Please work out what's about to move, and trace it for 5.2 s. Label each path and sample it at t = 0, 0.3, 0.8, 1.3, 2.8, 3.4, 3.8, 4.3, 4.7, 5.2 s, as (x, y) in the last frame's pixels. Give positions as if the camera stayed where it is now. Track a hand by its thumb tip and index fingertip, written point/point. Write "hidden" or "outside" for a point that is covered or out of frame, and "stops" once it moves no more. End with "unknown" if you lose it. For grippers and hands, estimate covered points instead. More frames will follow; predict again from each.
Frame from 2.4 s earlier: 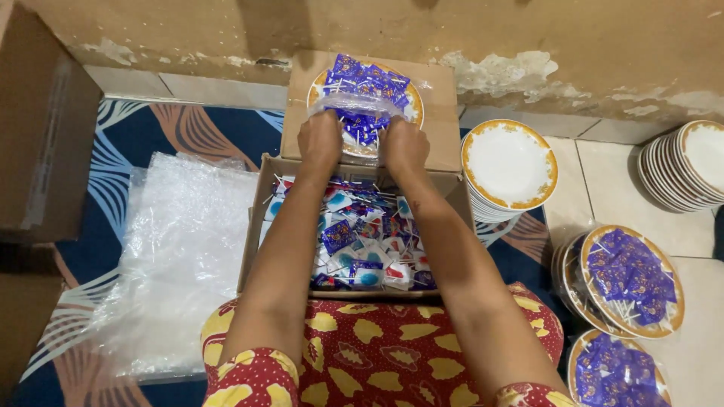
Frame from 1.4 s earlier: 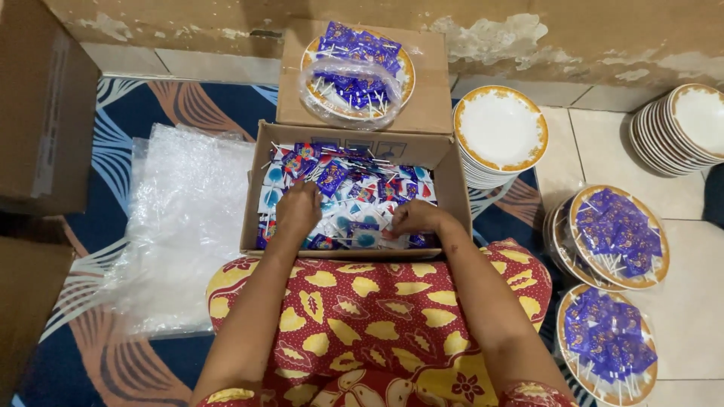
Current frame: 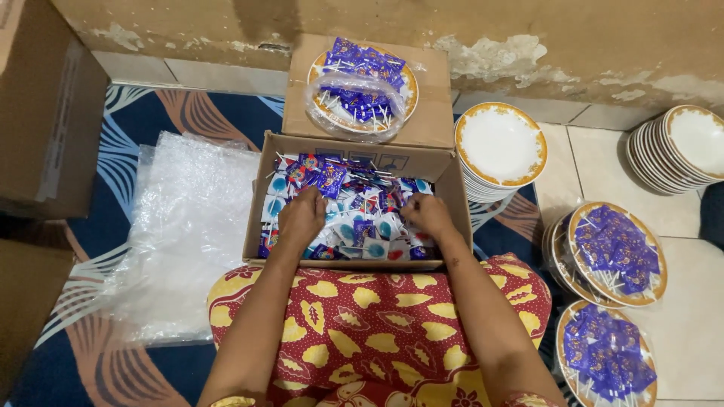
clear plastic bag: (361, 89) (361, 89) (361, 89) (361, 89) (365, 122) (363, 127) (359, 128) (361, 137) stops
purple-wrapped lollipop: (329, 180) (333, 132) hidden hidden hidden hidden hidden hidden hidden hidden
left hand: (323, 203)/(320, 205) (326, 150)/(323, 154) (345, 104)/(341, 103) (344, 112)/(347, 102) (343, 143)/(328, 138) (314, 155)/(310, 149) (300, 161)/(295, 156) (300, 167)/(303, 165) (301, 171)/(302, 167) (299, 180)/(299, 181)
right hand: (403, 211)/(406, 210) (393, 156)/(396, 154) (386, 110)/(386, 112) (390, 108)/(389, 110) (385, 145)/(402, 130) (410, 161)/(414, 149) (410, 169)/(410, 148) (408, 166)/(416, 164) (423, 170)/(424, 158) (422, 185)/(420, 176)

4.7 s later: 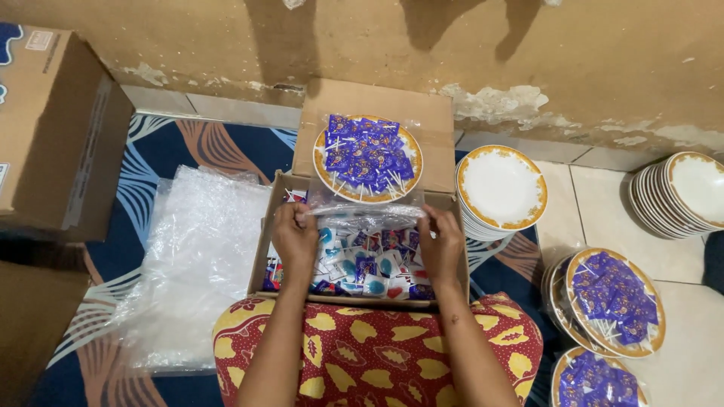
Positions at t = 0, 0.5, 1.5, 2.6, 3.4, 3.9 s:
left hand: (306, 216)/(307, 213) (304, 224)/(304, 226) (307, 252)/(307, 246) (306, 225)/(302, 222) (308, 244)/(311, 241) (315, 248)/(309, 250)
right hand: (422, 218)/(424, 207) (420, 231)/(419, 224) (420, 243)/(417, 238) (417, 225)/(419, 216) (422, 239)/(419, 227) (413, 237)/(419, 216)

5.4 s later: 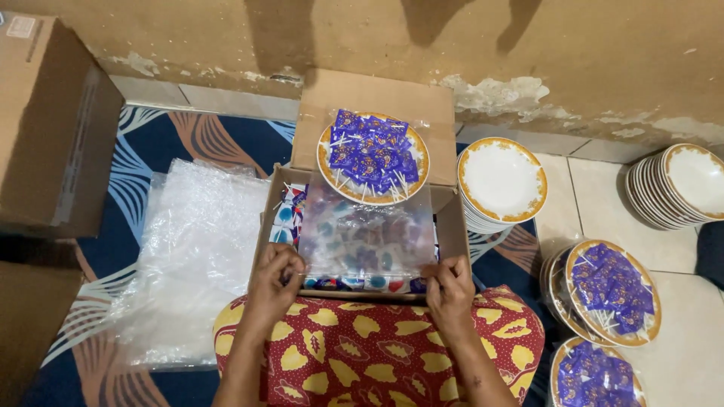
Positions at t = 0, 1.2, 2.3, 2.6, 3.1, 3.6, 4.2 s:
gold-rimmed plate of purple lollipops: (373, 158) (375, 155) (389, 215) (390, 222) (387, 248) (396, 254) (397, 258)
clear plastic bag: (371, 200) (374, 167) (385, 210) (386, 215) (382, 237) (389, 242) (389, 247)
left hand: (302, 274)/(303, 274) (360, 187)/(338, 172) (330, 227)/(347, 211) (330, 222)/(317, 207) (319, 209)/(342, 205) (316, 216)/(345, 211) (318, 216)/(342, 216)
right hand: (436, 269)/(426, 271) (419, 175)/(397, 174) (445, 229)/(419, 213) (444, 232)/(423, 216) (444, 253)/(420, 233) (459, 257)/(427, 227) (454, 210)/(445, 182)

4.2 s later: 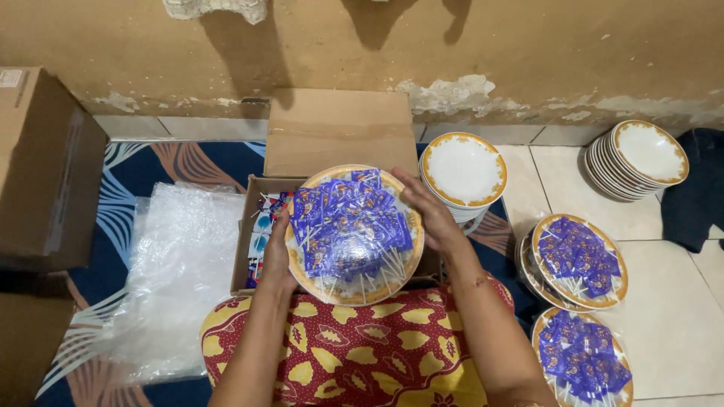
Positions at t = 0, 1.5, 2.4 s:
gold-rimmed plate of purple lollipops: (354, 235) (593, 372) (575, 357)
clear plastic bag: (354, 234) (593, 371) (576, 356)
left hand: (287, 213)/(311, 212) (559, 316)/(567, 320) (534, 317)/(524, 307)
right hand: (404, 191)/(397, 170) (663, 381)/(648, 360) (620, 329)/(619, 328)

